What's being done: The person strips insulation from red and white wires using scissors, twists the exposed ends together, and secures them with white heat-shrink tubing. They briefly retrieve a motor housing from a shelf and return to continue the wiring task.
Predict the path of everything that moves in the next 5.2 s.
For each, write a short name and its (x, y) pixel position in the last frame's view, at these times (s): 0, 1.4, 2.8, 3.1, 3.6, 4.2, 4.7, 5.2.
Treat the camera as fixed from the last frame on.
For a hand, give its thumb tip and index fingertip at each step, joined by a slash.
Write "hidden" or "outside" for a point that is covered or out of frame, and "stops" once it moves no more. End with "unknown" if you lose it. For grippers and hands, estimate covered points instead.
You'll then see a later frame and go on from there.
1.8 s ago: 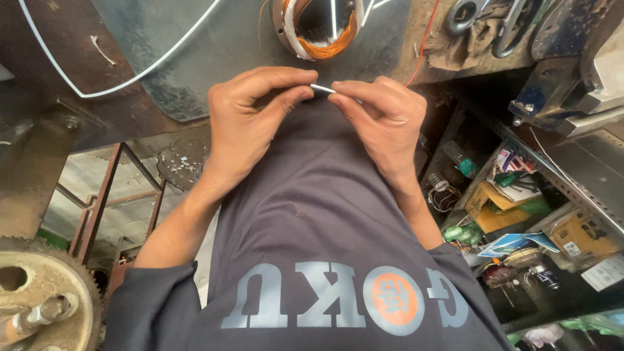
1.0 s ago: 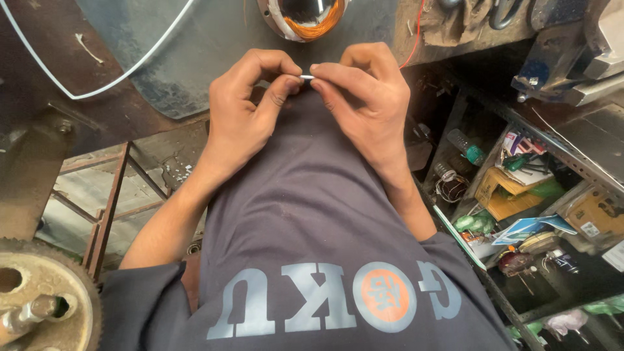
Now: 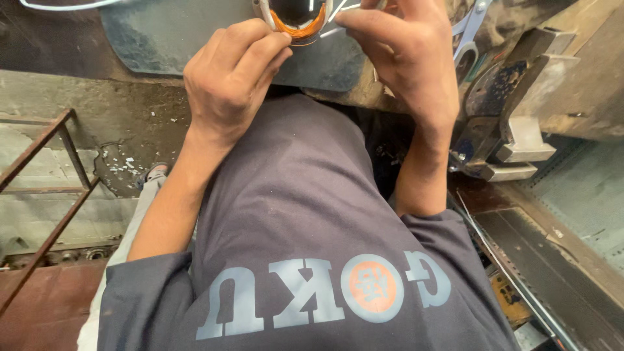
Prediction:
short white insulating sleeve: hidden (286, 49) (342, 41) (340, 43) outside outside stops
copper-wound motor stator with lead wires: (295, 14) hidden (284, 19) stops
grey-handled scissors: (474, 20) (474, 20) (474, 20) (474, 20) (465, 29) (461, 34) (468, 33) (494, 14)
right hand: (356, 35)/(351, 19) (297, 72)/(308, 51) (362, 51)/(376, 36) (346, 66)/(363, 41) outside (413, 70)/(451, 54) (449, 77)/(461, 67) (418, 65)/(426, 50)

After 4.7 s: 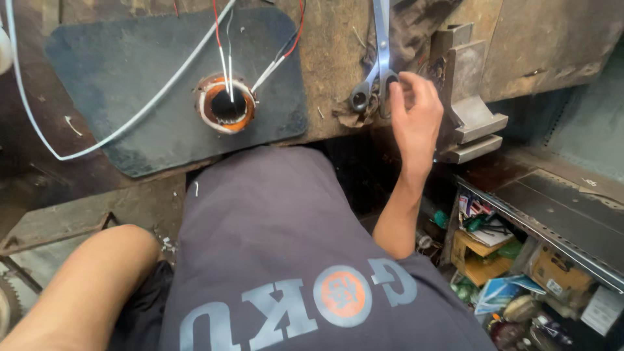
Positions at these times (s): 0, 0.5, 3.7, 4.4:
white plastic bottle: (3, 49) (3, 49) hidden outside
left hand: (355, 249)/(402, 274) (180, 244)/(166, 260) (244, 190)/(240, 171) outside
right hand: (391, 87)/(399, 76) (358, 89)/(358, 77) unknown

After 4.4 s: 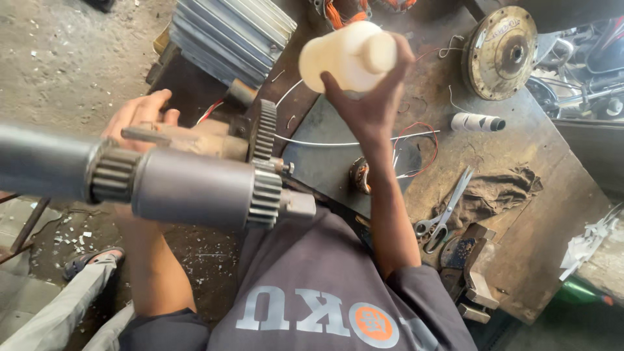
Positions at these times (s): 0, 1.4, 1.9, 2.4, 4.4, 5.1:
left hand: (171, 119)/(157, 96) outside unknown
right hand: (325, 74)/(391, 27) (516, 72)/(550, 48) (443, 111)/(442, 106) (321, 241)/(319, 233) unknown

